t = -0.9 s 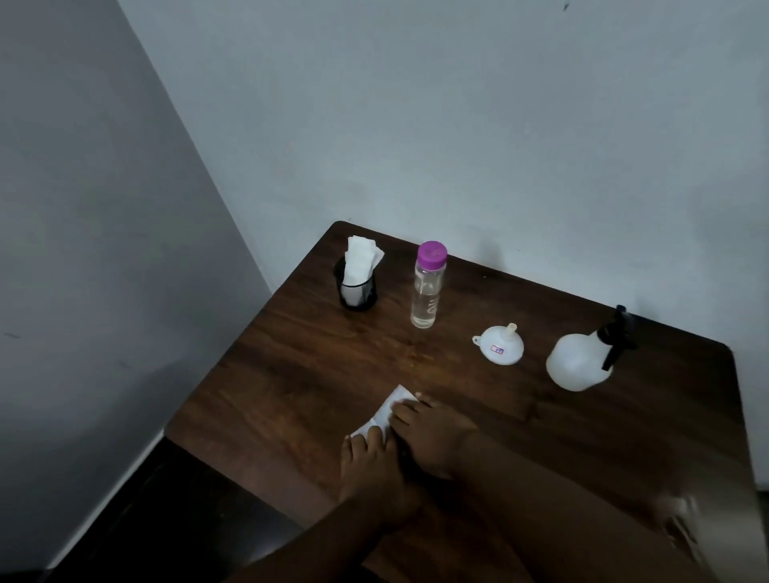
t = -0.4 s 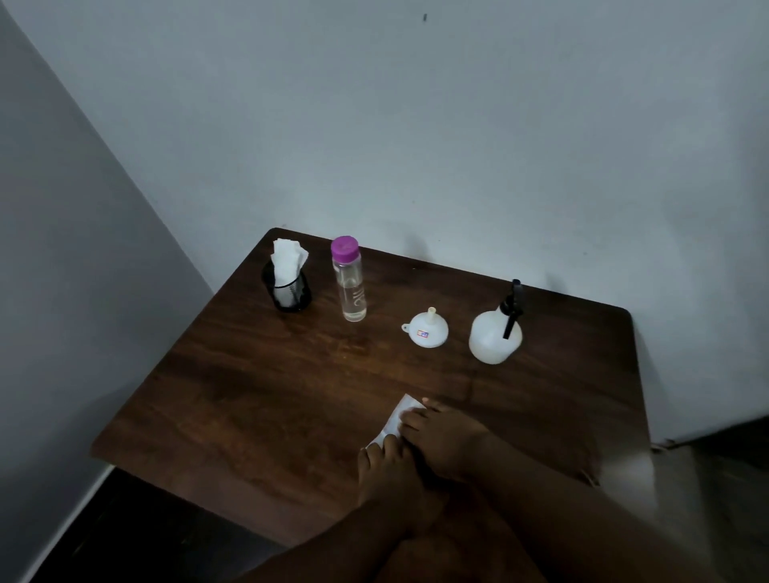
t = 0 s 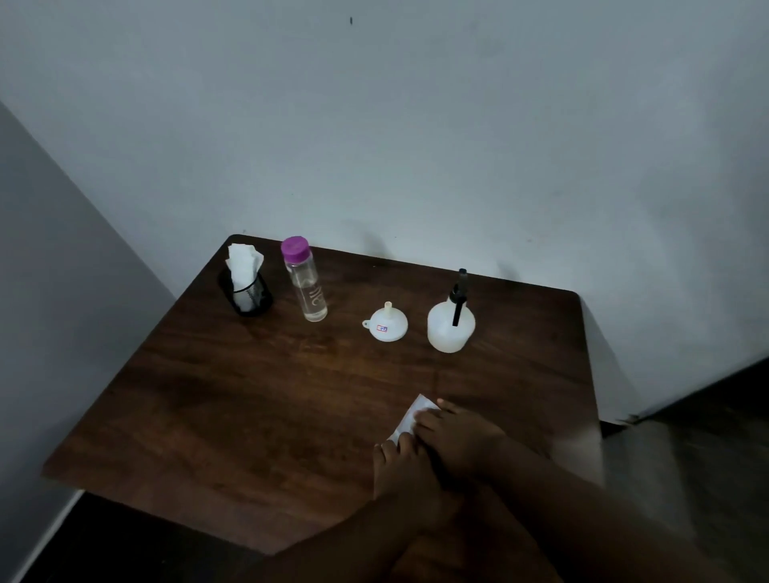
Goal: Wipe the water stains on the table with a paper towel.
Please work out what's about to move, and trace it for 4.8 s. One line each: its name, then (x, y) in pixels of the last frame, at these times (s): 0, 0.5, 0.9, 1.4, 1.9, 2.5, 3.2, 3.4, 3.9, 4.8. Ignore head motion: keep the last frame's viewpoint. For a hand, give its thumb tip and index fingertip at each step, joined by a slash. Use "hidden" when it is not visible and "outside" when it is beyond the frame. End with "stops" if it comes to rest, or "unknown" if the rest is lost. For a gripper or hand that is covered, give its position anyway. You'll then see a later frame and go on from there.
white paper towel: (411, 418) (467, 431) (478, 458) (411, 470) (310, 434) (214, 395) (214, 434) (238, 445) (338, 460) (494, 490)
left hand: (469, 482)/(430, 427) (520, 508)/(485, 442) (483, 533)/(484, 463) (360, 524)/(392, 480) (271, 478)/(309, 437) (192, 447)/(219, 400) (230, 487)/(228, 456) (264, 500)/(256, 465) (382, 527)/(368, 517) outside
right hand: (430, 452)/(414, 425) (480, 467)/(471, 440) (479, 495)/(483, 474) (389, 513)/(406, 490) (276, 476)/(298, 458) (212, 431)/(223, 414) (235, 445)/(224, 432) (261, 446)/(251, 440) (361, 460)/(349, 454) (519, 507)/(500, 482)

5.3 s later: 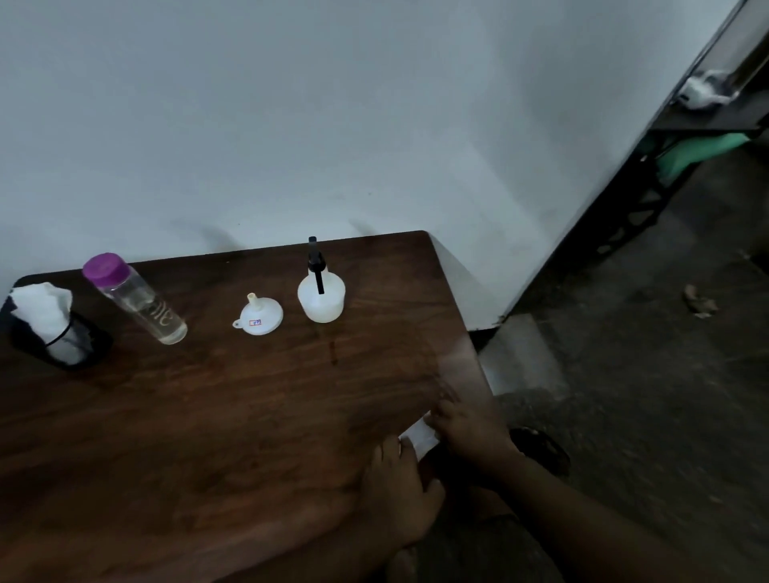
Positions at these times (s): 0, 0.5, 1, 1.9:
white paper towel: (419, 438) (417, 451) (458, 468) (598, 461)
left hand: (439, 476)/(411, 432) (429, 478)/(430, 453) (447, 497)/(468, 480) (598, 468)/(616, 467)
right hand: (443, 436)/(434, 422) (417, 478)/(415, 473) (453, 473)/(446, 468) (591, 474)/(595, 457)

